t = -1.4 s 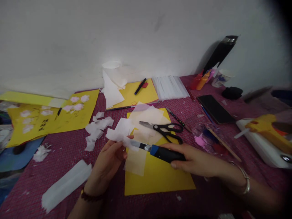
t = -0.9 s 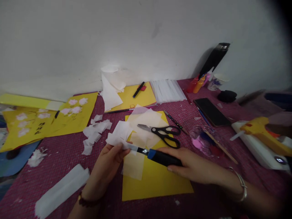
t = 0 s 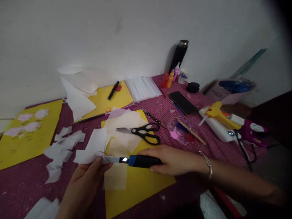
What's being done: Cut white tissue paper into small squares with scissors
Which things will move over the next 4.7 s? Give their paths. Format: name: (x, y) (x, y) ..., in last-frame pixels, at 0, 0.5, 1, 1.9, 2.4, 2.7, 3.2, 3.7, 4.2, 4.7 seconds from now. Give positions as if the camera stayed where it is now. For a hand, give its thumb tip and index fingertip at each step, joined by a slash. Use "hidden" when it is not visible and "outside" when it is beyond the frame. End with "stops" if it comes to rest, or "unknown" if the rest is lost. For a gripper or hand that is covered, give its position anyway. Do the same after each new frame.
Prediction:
blue and black utility knife: (135, 161) (138, 160) (141, 160) (139, 159) (139, 157) (139, 158) (140, 158) (140, 158) (139, 161) (142, 158)
folded white tissue strip: (91, 158) (90, 157) (88, 158) (96, 159) (94, 159) (95, 157) (94, 158) (95, 160) (90, 165) (90, 175)
left hand: (107, 157)/(104, 160) (103, 155)/(101, 159) (103, 158)/(103, 164) (110, 159)/(110, 156) (111, 160)/(107, 158) (111, 160)/(106, 149) (106, 158)/(106, 153) (105, 160)/(102, 153) (111, 159)/(107, 151) (114, 164)/(110, 147)
right hand: (152, 171)/(137, 160) (154, 168)/(137, 160) (157, 166)/(140, 159) (156, 165)/(140, 157) (156, 165)/(139, 155) (155, 166)/(139, 156) (155, 166)/(139, 156) (155, 168)/(140, 157) (154, 168)/(138, 160) (158, 165)/(142, 156)

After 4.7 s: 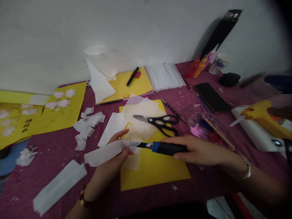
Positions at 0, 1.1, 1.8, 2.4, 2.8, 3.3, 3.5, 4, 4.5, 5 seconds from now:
black-handled scissors: (156, 122) (156, 122) (159, 120) (149, 135) (147, 140) (152, 136) (165, 150) (154, 162) (155, 161) (157, 159)
folded white tissue strip: (110, 151) (109, 138) (93, 144) (94, 142) (95, 144) (96, 146) (98, 148) (107, 141) (109, 144) (105, 144)
left hand: (131, 147)/(127, 131) (123, 141)/(114, 124) (122, 144)/(113, 122) (119, 142)/(119, 125) unknown
right hand: (174, 157)/(158, 145) (174, 154)/(164, 148) (168, 129)/(156, 118) (161, 143)/(145, 132) (157, 147)/(143, 136) (160, 151)/(148, 126) (180, 168)/(156, 146) (175, 172)/(155, 166) (178, 173)/(151, 164) (178, 169)/(155, 161)

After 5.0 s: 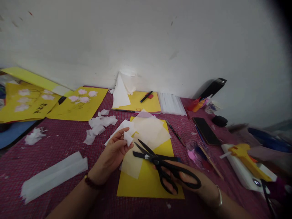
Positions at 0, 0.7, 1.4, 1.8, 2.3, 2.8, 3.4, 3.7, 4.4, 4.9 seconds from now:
black-handled scissors: (162, 165) (161, 163) (159, 162) (160, 164) (169, 157) (172, 150) (162, 135) (166, 132) stops
folded white tissue strip: (128, 139) (131, 141) (138, 146) (137, 145) (83, 129) (82, 133) (81, 138) (80, 141) stops
white tissue piece: (120, 130) (120, 130) (120, 130) (120, 130) (120, 130) (120, 130) (121, 135) (143, 145) (154, 151) (155, 152)
left hand: (130, 142)/(128, 129) (132, 144)/(131, 131) (138, 149)/(136, 130) (137, 147)/(135, 130) (82, 132)/(78, 128) (123, 134)/(122, 129) (128, 134)/(122, 130) (154, 146)/(145, 142) (154, 153)/(152, 151) (154, 149)/(153, 148)
right hand: (180, 176)/(158, 169) (179, 175)/(157, 168) (176, 169)/(156, 171) (180, 171)/(154, 171) (177, 169)/(163, 163) (175, 163)/(167, 144) (166, 143)/(163, 132) (166, 143)/(163, 137) (169, 151)/(169, 149) (174, 150)/(172, 150)

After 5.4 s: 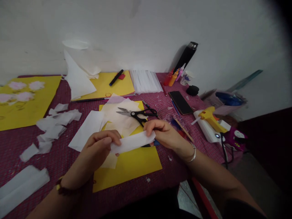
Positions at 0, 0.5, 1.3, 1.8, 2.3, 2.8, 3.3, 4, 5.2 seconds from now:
black-handled scissors: (137, 114) (137, 114) (136, 116) (144, 113) (130, 145) (130, 143) (131, 142) (132, 139) (131, 143)
white tissue piece: (133, 142) (127, 136) (114, 130) (102, 123) (96, 120) (96, 119) (96, 120) (105, 121) (107, 125)
large translucent tissue sheets: (120, 113) (120, 113) (120, 113) (126, 116) (133, 117) stops
left hand: (117, 140)/(119, 145) (110, 130)/(118, 123) (113, 131)/(107, 127) (99, 122)/(96, 119) (91, 121)/(86, 119) (95, 121)/(90, 119) (93, 122)/(90, 118) (104, 125)/(107, 119) (103, 128)/(104, 118)
right hand: (147, 134)/(148, 136) (141, 137)/(143, 134) (145, 124)/(140, 117) (144, 123)/(139, 109) (141, 156)/(130, 153) (141, 150)/(127, 150) (143, 149)/(127, 148) (145, 139)/(127, 147) (145, 143)/(126, 152)

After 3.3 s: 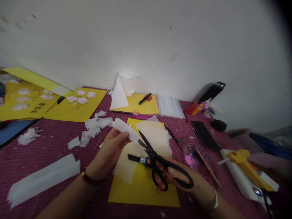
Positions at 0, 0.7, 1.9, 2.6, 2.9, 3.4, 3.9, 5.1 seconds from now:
black-handled scissors: (157, 160) (158, 158) (157, 160) (155, 160) (155, 161) (155, 159) (170, 151) hidden
white tissue piece: (126, 130) (131, 133) (133, 136) (135, 143) (136, 146) (136, 144) (128, 133) (80, 137)
left hand: (132, 132)/(129, 128) (137, 137)/(138, 132) (136, 139)/(137, 131) (149, 153)/(151, 151) (149, 155)/(152, 150) (149, 153)/(150, 154) (131, 135)/(132, 136) (80, 139)/(82, 144)
right hand: (169, 171)/(150, 165) (170, 162)/(150, 164) (171, 166)/(148, 169) (169, 166)/(147, 171) (169, 169)/(146, 172) (167, 167)/(145, 167) (174, 163)/(163, 159) unknown

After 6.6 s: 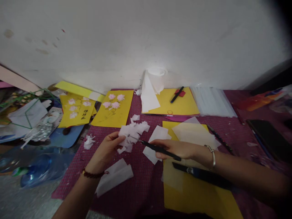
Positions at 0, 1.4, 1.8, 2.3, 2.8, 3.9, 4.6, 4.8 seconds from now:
blue and black utility knife: (199, 173) (199, 173) (199, 173) (199, 173) (199, 173) (215, 160) (235, 171) (252, 180)
black-handled scissors: (155, 148) (148, 143) (147, 141) (176, 138) (211, 149) (225, 153) stops
translucent white tissue strip: (174, 171) (174, 171) (174, 171) (174, 171) (174, 171) (177, 161) (177, 164) (190, 190)
left hand: (126, 137)/(127, 135) (128, 137)/(126, 137) (128, 136)/(126, 134) (123, 141)/(125, 140) (151, 156)/(152, 153) (177, 181)/(177, 182) (176, 188)/(179, 191) (179, 218)/outside
right hand: (154, 160)/(148, 149) (148, 152)/(145, 147) (150, 147)/(148, 148) (186, 147)/(177, 149) (213, 162)/(204, 147) (218, 168)/(211, 154) (229, 178)/(220, 164) (212, 211)/(195, 191)

